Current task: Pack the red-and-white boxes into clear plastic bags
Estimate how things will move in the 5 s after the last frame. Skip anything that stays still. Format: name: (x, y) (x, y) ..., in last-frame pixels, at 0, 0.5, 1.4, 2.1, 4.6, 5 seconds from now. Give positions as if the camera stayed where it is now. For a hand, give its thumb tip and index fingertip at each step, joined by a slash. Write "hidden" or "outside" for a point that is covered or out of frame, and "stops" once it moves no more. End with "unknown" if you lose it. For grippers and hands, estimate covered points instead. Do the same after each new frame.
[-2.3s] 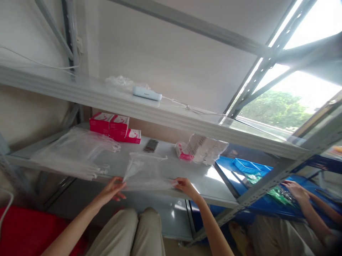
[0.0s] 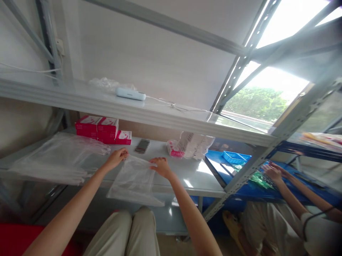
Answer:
clear plastic bag: (134, 181) (133, 181) (133, 183) (123, 190) (54, 157) (52, 159)
right hand: (149, 166)/(148, 163) (152, 167)/(149, 162) (144, 153)/(142, 155) (139, 156)/(137, 158) (75, 136)/(77, 138) (75, 133)/(73, 135)

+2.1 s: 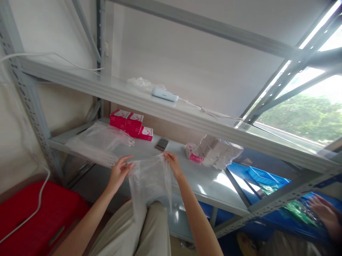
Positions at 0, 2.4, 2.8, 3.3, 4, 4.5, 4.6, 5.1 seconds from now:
clear plastic bag: (150, 181) (97, 141) (96, 143) (98, 141) hidden hidden hidden hidden
left hand: (134, 164)/(132, 157) (77, 143)/(66, 145) (77, 143)/(67, 145) (113, 160)/(94, 150) (161, 150)/(162, 153) (156, 149)/(155, 145) (157, 151)/(157, 146) (157, 152)/(157, 145)
right hand: (164, 153)/(161, 155) (111, 126)/(112, 128) (111, 124)/(109, 125) (146, 142)/(144, 139) (174, 155)/(169, 154) (169, 155)/(169, 150) (169, 155)/(168, 151) (176, 153)/(173, 150)

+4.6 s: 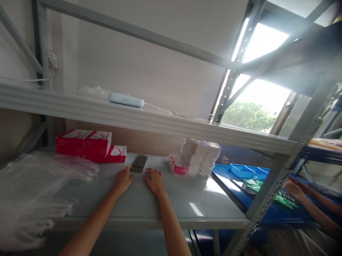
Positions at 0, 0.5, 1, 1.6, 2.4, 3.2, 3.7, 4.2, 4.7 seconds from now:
red-and-white box: (178, 166) (178, 166) (176, 165) (159, 194) (148, 198) (145, 194) (145, 194) (143, 192) (150, 186)
crumpled clear plastic bag: (174, 162) (174, 162) (174, 162) (158, 187) (153, 191) (145, 200) (145, 200) (144, 206) (149, 201)
left hand: (132, 174)/(132, 167) (132, 175)/(131, 166) (132, 169)/(137, 169) (151, 184)/(152, 176) (141, 196)/(147, 188) (122, 192)/(124, 192) (125, 195)/(131, 191) (132, 209)/(138, 196) (136, 211)/(134, 191)
right hand: (147, 176)/(145, 171) (155, 171)/(152, 168) (180, 160)/(179, 160) (164, 182)/(161, 182) (161, 186)/(155, 177) (166, 197)/(165, 190) (162, 195)/(159, 185) (144, 204)/(147, 174) (152, 189)/(154, 171)

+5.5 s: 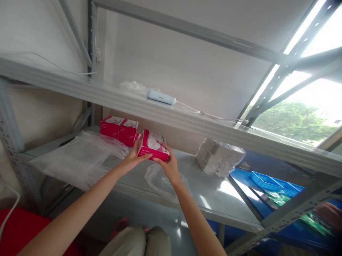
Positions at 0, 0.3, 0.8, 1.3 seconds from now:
red-and-white box: (154, 146) (149, 133) (142, 133) (142, 132)
left hand: (151, 151)/(144, 132) (144, 138)/(146, 126) (134, 134)/(138, 125) (137, 135)/(140, 130)
right hand: (155, 158)/(162, 143) (150, 139)/(154, 133) (145, 141)/(146, 136) (155, 151)/(169, 146)

